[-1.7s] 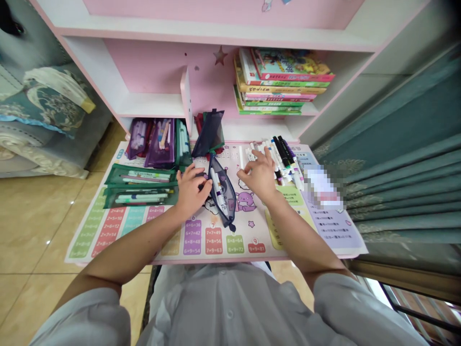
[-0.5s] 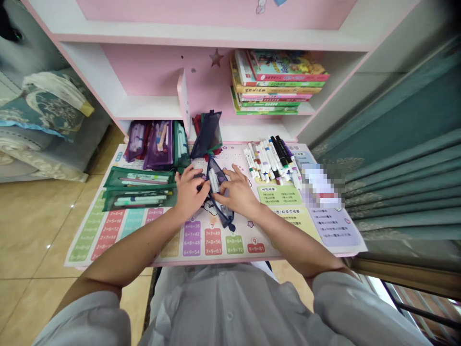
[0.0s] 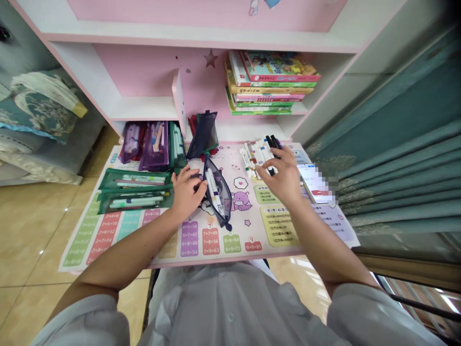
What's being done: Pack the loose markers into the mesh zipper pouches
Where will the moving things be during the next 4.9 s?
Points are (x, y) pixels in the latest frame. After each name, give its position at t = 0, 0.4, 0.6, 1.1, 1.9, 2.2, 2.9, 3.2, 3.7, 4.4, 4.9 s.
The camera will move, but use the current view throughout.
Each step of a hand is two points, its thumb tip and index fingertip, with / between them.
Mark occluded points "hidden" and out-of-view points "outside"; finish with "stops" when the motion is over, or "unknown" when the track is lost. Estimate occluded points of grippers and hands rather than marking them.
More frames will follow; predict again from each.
gray marker: (308, 190) (308, 190) (308, 190) (308, 190) (295, 167) (284, 163) (213, 183) stops

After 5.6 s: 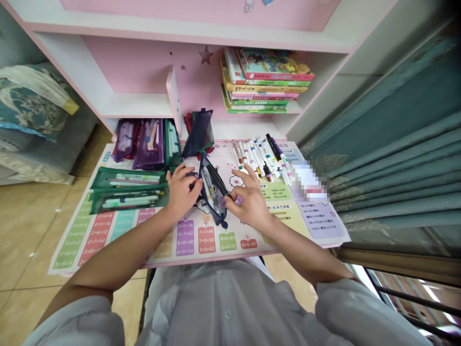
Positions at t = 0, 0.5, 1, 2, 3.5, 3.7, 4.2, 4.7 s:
white marker with red tip: hidden hidden hidden (236, 156) (211, 180) (214, 186) (214, 186) hidden
white marker with colored tip: hidden hidden hidden hidden (228, 157) (228, 157) (228, 159) (216, 179)
right hand: (228, 196)/(235, 206) (218, 195)/(223, 198) (224, 179)/(226, 181) (236, 162)/(239, 161) (217, 189)/(224, 195) (229, 168)/(232, 173) (231, 169)/(234, 168) (224, 185)/(227, 192)

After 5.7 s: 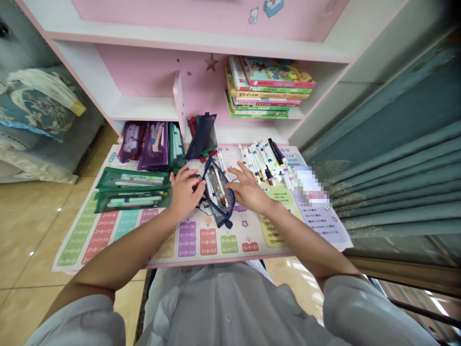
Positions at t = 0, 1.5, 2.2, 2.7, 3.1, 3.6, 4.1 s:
navy mesh zipper pouch: (219, 192) (217, 207) (217, 206) (214, 194) (216, 192) (214, 195) (213, 196)
left hand: (202, 181)/(201, 191) (212, 207)/(214, 203) (214, 207)/(213, 204) (210, 199)/(219, 182) (206, 196)/(214, 189) (214, 199)/(216, 190) (245, 191)/(245, 187)
right hand: (238, 189)/(226, 190) (223, 212)/(221, 191) (228, 210)/(226, 196) (221, 199)/(222, 191) (232, 201)/(234, 177) (244, 189)/(244, 187) (246, 189)/(244, 190)

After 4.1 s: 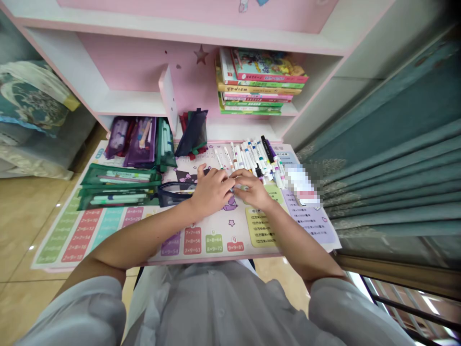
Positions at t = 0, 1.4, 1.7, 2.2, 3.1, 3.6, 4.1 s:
left hand: (230, 189)/(231, 186) (222, 189)/(221, 195) (221, 189)/(222, 196) (220, 189)/(219, 197) (217, 189)/(215, 196) (213, 188)/(213, 194) (211, 188)/(210, 194)

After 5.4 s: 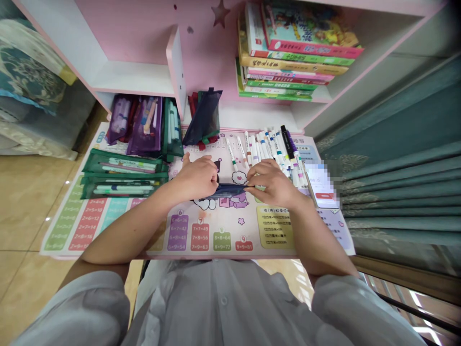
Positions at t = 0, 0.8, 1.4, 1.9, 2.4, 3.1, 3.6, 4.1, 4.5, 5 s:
left hand: (214, 184)/(211, 190) (207, 182)/(202, 190) (203, 182)/(198, 189) (199, 181)/(193, 189) (197, 181)/(190, 187) (192, 180)/(185, 185) (188, 179)/(179, 184) unknown

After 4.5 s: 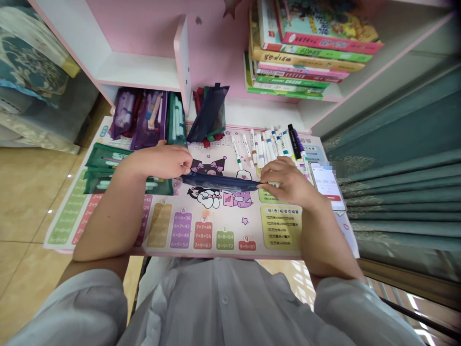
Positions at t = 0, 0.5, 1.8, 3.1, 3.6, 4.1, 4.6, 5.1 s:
navy mesh zipper pouch: (220, 183) (221, 181) (224, 185) (103, 166) (113, 165) stops
left hand: (185, 169)/(183, 175) (185, 167)/(181, 171) (188, 176)/(189, 165) (92, 142)/(90, 150) (96, 144)/(97, 152) unknown
right hand: (259, 183)/(263, 188) (261, 183)/(265, 188) (260, 186)/(265, 190) (160, 147)/(181, 157) (162, 152)/(173, 160) (205, 164)/(208, 163) (215, 175)/(214, 176) (216, 174)/(217, 175)

